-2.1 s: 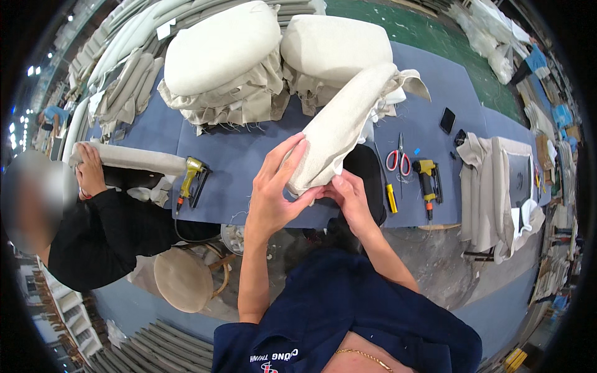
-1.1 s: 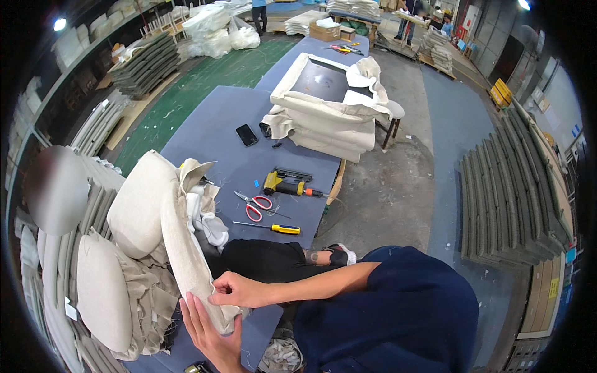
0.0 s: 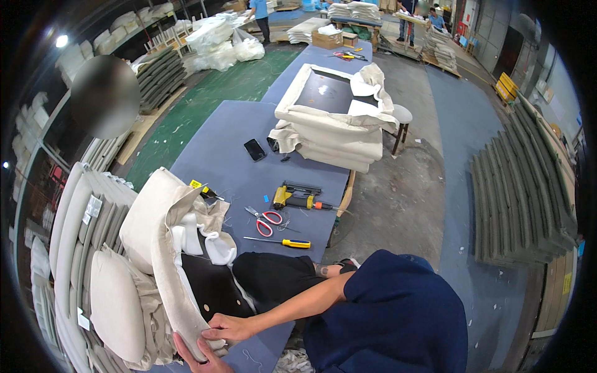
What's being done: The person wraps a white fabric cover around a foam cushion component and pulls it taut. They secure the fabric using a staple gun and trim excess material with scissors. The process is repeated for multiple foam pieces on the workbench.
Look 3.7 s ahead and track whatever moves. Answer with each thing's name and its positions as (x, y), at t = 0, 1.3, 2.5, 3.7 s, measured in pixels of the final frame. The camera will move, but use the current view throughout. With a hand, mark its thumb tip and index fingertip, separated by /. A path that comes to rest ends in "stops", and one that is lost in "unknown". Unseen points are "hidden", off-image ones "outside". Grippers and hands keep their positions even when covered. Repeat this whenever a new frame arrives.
fabric-covered seat cushion: (191, 270) (193, 290) stops
left hand: (198, 339)/(175, 334) (228, 330)/(201, 324) (234, 326)/(204, 324) (230, 334)/(204, 329)
right hand: (204, 334)/(219, 340) (231, 302)/(227, 303) (236, 292)/(234, 296) (231, 297)/(237, 303)

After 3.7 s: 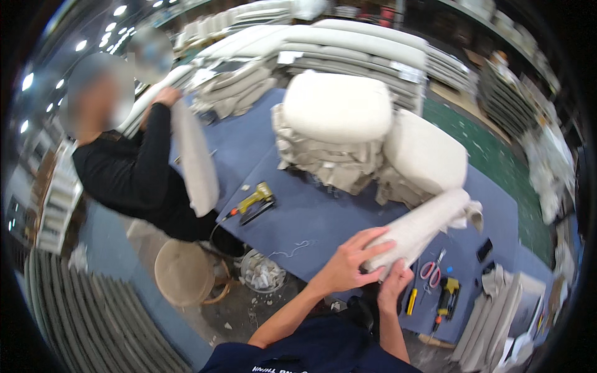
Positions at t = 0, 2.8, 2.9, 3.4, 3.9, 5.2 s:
fabric-covered seat cushion: (417, 230) (405, 213) (399, 215) (405, 218) (407, 216) (408, 207)
left hand: (380, 267)/(392, 244) outside outside outside unknown
right hand: (401, 260)/(388, 261) (367, 234)/(363, 233) (370, 235)/(367, 236) (381, 236)/(374, 242) (372, 233)/(369, 234) (360, 245)/(351, 244)

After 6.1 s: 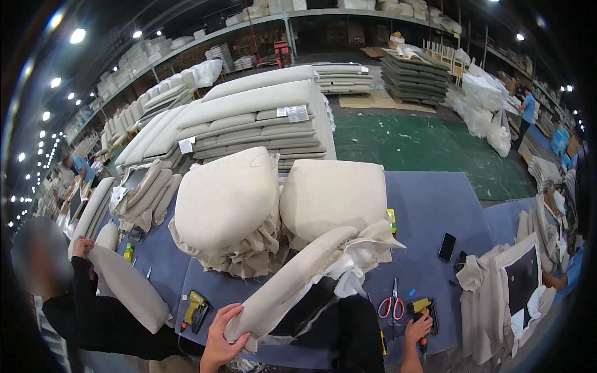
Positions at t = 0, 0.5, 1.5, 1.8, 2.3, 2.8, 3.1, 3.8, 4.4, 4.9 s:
fabric-covered seat cushion: (297, 284) (281, 304) (282, 305) (285, 307) (295, 306) (305, 299) (295, 290) (313, 289) (309, 302) (308, 296)
yellow and black staple gun: (422, 315) (436, 307) (281, 366) (283, 366) (306, 369) (337, 337) (317, 332) (320, 340) (320, 349) (317, 350)
left hand: (249, 337)/(241, 309) (256, 331)/(246, 305) (253, 336)/(251, 311) (260, 336)/(250, 309) (266, 347)/(249, 308) (286, 272)/(292, 272) (272, 289)/(270, 281) (278, 321)/(283, 288) (271, 320)/(274, 293) (272, 329)/(266, 305)
right hand: (411, 323)/(428, 311) (430, 297)/(435, 290) (281, 368)/(285, 361) (277, 371)/(283, 364) outside/(299, 361) (322, 344)/(329, 329) (307, 337)/(310, 326) (303, 349)/(307, 336) (303, 357)/(308, 347) (300, 358)/(304, 348)

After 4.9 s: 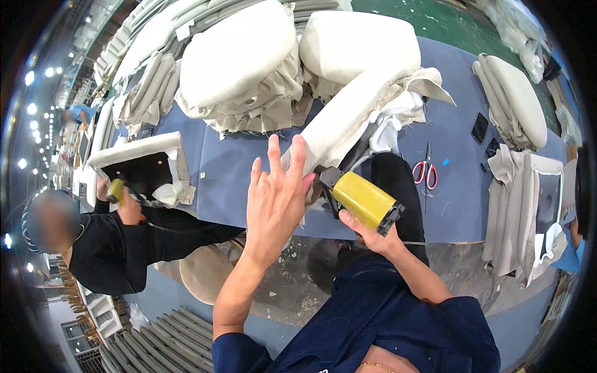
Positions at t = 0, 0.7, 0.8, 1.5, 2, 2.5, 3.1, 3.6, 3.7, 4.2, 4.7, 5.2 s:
fabric-covered seat cushion: (347, 126) (350, 129) (348, 132) (333, 133) (338, 137) (338, 146) (384, 139) (376, 130) (365, 133) (282, 191) (315, 198) (315, 200)
yellow and black staple gun: (362, 200) (345, 224) (340, 224) (325, 217) (327, 226) (340, 241) (449, 198) (442, 215) stops
yellow-handled screwdriver: hidden hidden hidden (412, 203) (412, 203) (412, 203) (412, 203) (413, 205) (418, 210) (424, 190) outside (145, 368)
left hand: (304, 175)/(294, 139) (292, 194)/(307, 141) (292, 194)/(307, 139) (289, 183)/(287, 143) (280, 198)/(293, 150) (295, 209)/(299, 160) (338, 212)/(336, 201) (358, 178)/(328, 146) (356, 171)/(326, 138) (289, 191)/(242, 165) (330, 201)/(286, 176) (331, 206)/(294, 184)
right hand: (337, 217)/(341, 204) (326, 230)/(329, 215) (323, 230)/(326, 215) (323, 222)/(328, 212) (314, 232)/(316, 220) (336, 243)/(341, 229) (440, 208)/(448, 198) (410, 212)/(417, 203) (416, 212)/(422, 204) (431, 173)/(435, 162) (477, 175)/(451, 82) (387, 181)/(389, 149)

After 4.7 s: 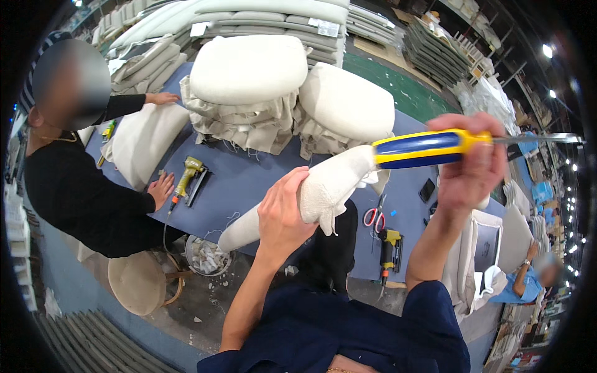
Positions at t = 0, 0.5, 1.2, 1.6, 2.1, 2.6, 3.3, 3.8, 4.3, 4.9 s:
fabric-covered seat cushion: (317, 198) (316, 200) (289, 199) (299, 182) (264, 205) (244, 212) (255, 198) (260, 202) stops
yellow-handled screwdriver: (457, 143) (411, 163) (363, 247) (357, 250) stops
red and white handled scissors: (376, 215) (376, 215) (376, 215) (372, 215) (404, 206) (389, 194) (299, 237) (294, 230) (296, 221) (292, 218)
left hand: (323, 206)/(306, 170) (322, 211)/(309, 178) (283, 202)/(282, 150) (287, 186)/(306, 161) (278, 186)/(291, 164) (271, 216)/(238, 218) (215, 209)/(209, 213) (235, 210)/(229, 215) (241, 204)/(236, 208) (246, 205)/(242, 206)
right hand: (459, 142)/(449, 119) (399, 172)/(398, 158) (359, 248)/(363, 241) (369, 222)/(376, 217) (397, 207)/(397, 203) (377, 198)/(383, 183) (299, 248)/(298, 247) (287, 243)/(298, 235) (286, 233)/(310, 229) (281, 228)/(303, 229)

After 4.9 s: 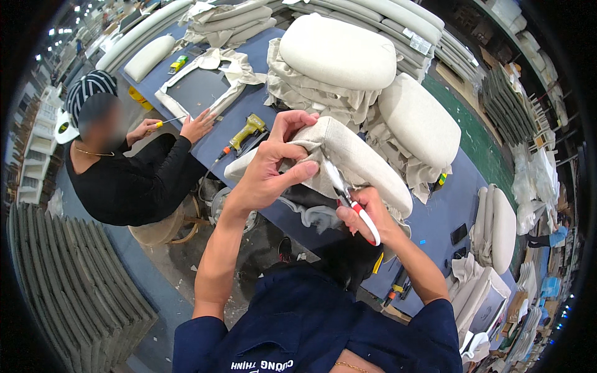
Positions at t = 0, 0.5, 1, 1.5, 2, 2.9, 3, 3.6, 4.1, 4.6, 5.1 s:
fabric-covered seat cushion: (331, 173) (336, 166) (337, 169) (330, 174) (326, 164) (323, 182) (322, 182) (317, 198) (307, 200) (323, 196) (315, 200)
red and white handled scissors: (351, 202) (351, 194) (413, 252) (413, 247) stops
small white padding scrap: hidden hidden hidden (350, 184) (287, 216) hidden hidden hidden hidden hidden hidden
left hand: (317, 172)/(309, 172) (316, 185)/(309, 184) (328, 181)/(324, 174) (335, 173)/(330, 161) (282, 226)/(278, 220) (252, 253)/(248, 251) (254, 253)/(249, 250) (285, 206)/(270, 177) (312, 215)/(300, 168) (410, 179)/(407, 177) (415, 182)/(407, 178)
right hand: (335, 208)/(350, 218) (340, 208)/(351, 220) (409, 244)/(410, 254) (400, 173)/(395, 164) (398, 162)/(391, 155) (414, 177)/(402, 163) (413, 177)/(402, 163) (409, 196)/(398, 178) (404, 178)/(380, 168) (417, 190)/(409, 190) (405, 194)/(401, 203)

